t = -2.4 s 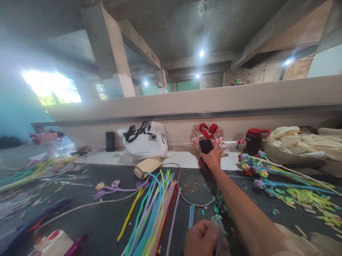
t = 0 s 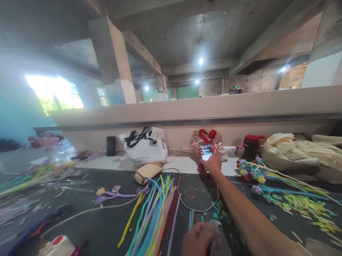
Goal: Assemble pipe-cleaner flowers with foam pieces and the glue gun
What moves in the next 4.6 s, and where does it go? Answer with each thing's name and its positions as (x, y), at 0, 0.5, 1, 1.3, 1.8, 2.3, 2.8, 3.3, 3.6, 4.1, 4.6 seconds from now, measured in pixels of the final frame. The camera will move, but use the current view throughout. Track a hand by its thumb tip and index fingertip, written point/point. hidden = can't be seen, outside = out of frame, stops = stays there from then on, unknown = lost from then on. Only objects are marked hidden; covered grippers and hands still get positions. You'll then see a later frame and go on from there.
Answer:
right hand: (202, 160)/(213, 154) (214, 221)/(214, 217) outside/(234, 255) outside/(234, 254) outside outside outside outside/(229, 253) (237, 251)/(227, 252) outside outside

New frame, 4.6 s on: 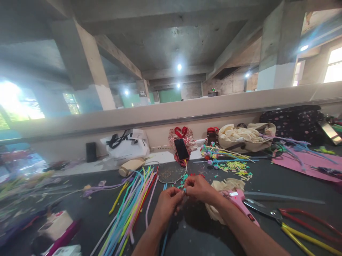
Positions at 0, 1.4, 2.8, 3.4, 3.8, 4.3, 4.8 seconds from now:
light blue pipe-cleaner flower stem: (170, 220) (185, 194) (162, 231) (167, 234) (168, 232) (166, 229) (162, 232)
left hand: (186, 192)/(183, 197) (188, 198)/(187, 203) (183, 192)/(180, 203) (185, 190)/(182, 197) (184, 189)/(183, 196) (185, 191)/(182, 198) (185, 193)/(182, 200)
right hand: (187, 192)/(186, 193) (191, 194)/(189, 197) (186, 194)/(185, 196) (188, 190)/(185, 192) (188, 189)/(186, 191) (187, 184)/(182, 183) (186, 196)/(184, 201)

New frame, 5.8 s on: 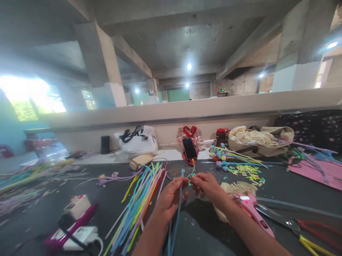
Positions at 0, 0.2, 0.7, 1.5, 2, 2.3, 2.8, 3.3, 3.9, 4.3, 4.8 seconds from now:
light blue pipe-cleaner flower stem: (180, 206) (181, 208) (189, 207) (183, 209) (187, 212) (188, 212) (182, 213) (181, 215) (181, 219) (182, 216) (181, 212)
left hand: (183, 181)/(185, 180) (185, 180)/(186, 180) (184, 179)/(185, 178) (184, 182)/(179, 178) (190, 187)/(185, 182) (190, 185)/(189, 189) (190, 189)/(189, 190) (191, 188)/(189, 187) (193, 189)/(193, 193) (193, 188)/(192, 191) (185, 179)/(185, 181)
right hand: (191, 177)/(190, 184) (183, 186)/(183, 188) (183, 185)/(186, 191) (185, 194)/(188, 203) (191, 185)/(191, 189) (191, 183)/(190, 187) (191, 185)/(190, 188) (190, 177)/(192, 187) (191, 183)/(194, 189) (191, 183)/(195, 189) (183, 185)/(186, 188)

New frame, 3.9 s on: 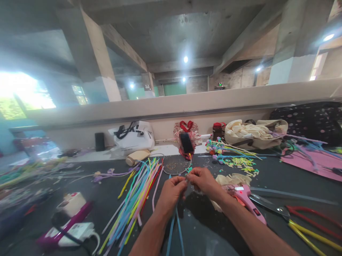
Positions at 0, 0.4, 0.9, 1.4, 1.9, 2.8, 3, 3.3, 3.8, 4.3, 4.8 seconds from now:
light blue pipe-cleaner flower stem: (177, 211) (178, 209) (177, 205) (198, 193) (182, 201) (182, 200) (182, 202) (182, 202) (183, 202) (183, 203) (206, 197)
left hand: (189, 183)/(189, 186) (189, 181)/(188, 185) (181, 173)/(181, 175) (182, 176)/(182, 173) (181, 175)/(181, 176) (184, 177)/(182, 178) (183, 176)/(183, 179) (182, 175)/(181, 179) (184, 176)/(184, 176) (185, 176)/(184, 180) (185, 178)/(186, 182)
right hand: (187, 176)/(190, 182) (187, 176)/(191, 182) (179, 179)/(182, 182) (187, 181)/(185, 182) (181, 179)/(186, 185) (183, 175)/(183, 181) (184, 175)/(185, 181) (187, 171)/(186, 176) (186, 172)/(187, 177) (185, 173)/(186, 179) (192, 167)/(191, 172)

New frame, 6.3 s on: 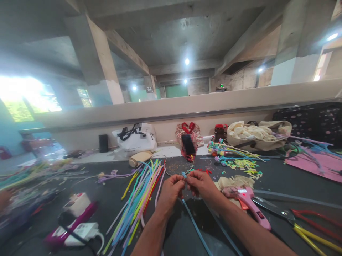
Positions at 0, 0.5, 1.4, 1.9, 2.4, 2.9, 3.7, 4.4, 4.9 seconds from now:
light blue pipe-cleaner flower stem: (186, 206) (186, 207) (184, 203) (185, 205) (184, 204) (193, 201) (186, 206) (201, 204) (201, 204)
left hand: (185, 185)/(186, 184) (188, 182)/(187, 185) (187, 179)/(189, 181) (185, 185)/(186, 188) (182, 175)/(185, 175) (186, 177)/(187, 178) (187, 178)/(186, 180) (184, 176)/(187, 180) (185, 179)/(186, 181)
right hand: (186, 177)/(188, 183) (188, 177)/(187, 182) (189, 176)/(190, 182) (187, 179)/(188, 185) (186, 177)/(188, 183) (190, 173)/(188, 174) (188, 177)/(191, 181) (186, 184)/(189, 189) (186, 184)/(188, 189)

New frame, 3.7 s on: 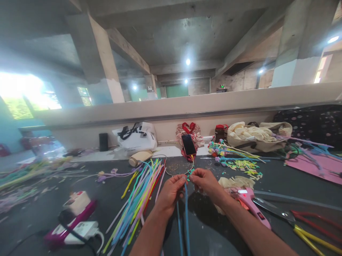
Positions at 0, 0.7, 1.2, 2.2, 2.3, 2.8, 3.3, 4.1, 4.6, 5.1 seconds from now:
light blue pipe-cleaner flower stem: (186, 206) (201, 204) (201, 204) (199, 203) (200, 205) (200, 207) (197, 206) (178, 209) (179, 208) (179, 206)
left hand: (187, 178)/(187, 180) (184, 176)/(187, 180) (185, 179)/(187, 181) (186, 179)/(185, 181) (186, 180)/(185, 182) (188, 180)/(186, 184) (185, 176)/(185, 176) (190, 185)/(187, 190) (188, 180)/(186, 188) (189, 181)/(188, 182)
right hand: (189, 177)/(192, 181) (187, 184)/(190, 189) (187, 184)/(189, 189) (186, 183)/(188, 189) (186, 183)/(188, 189) (186, 184)/(189, 190) (185, 179)/(189, 186) (190, 183)/(188, 186) (191, 181)/(192, 185) (191, 179)/(193, 184)

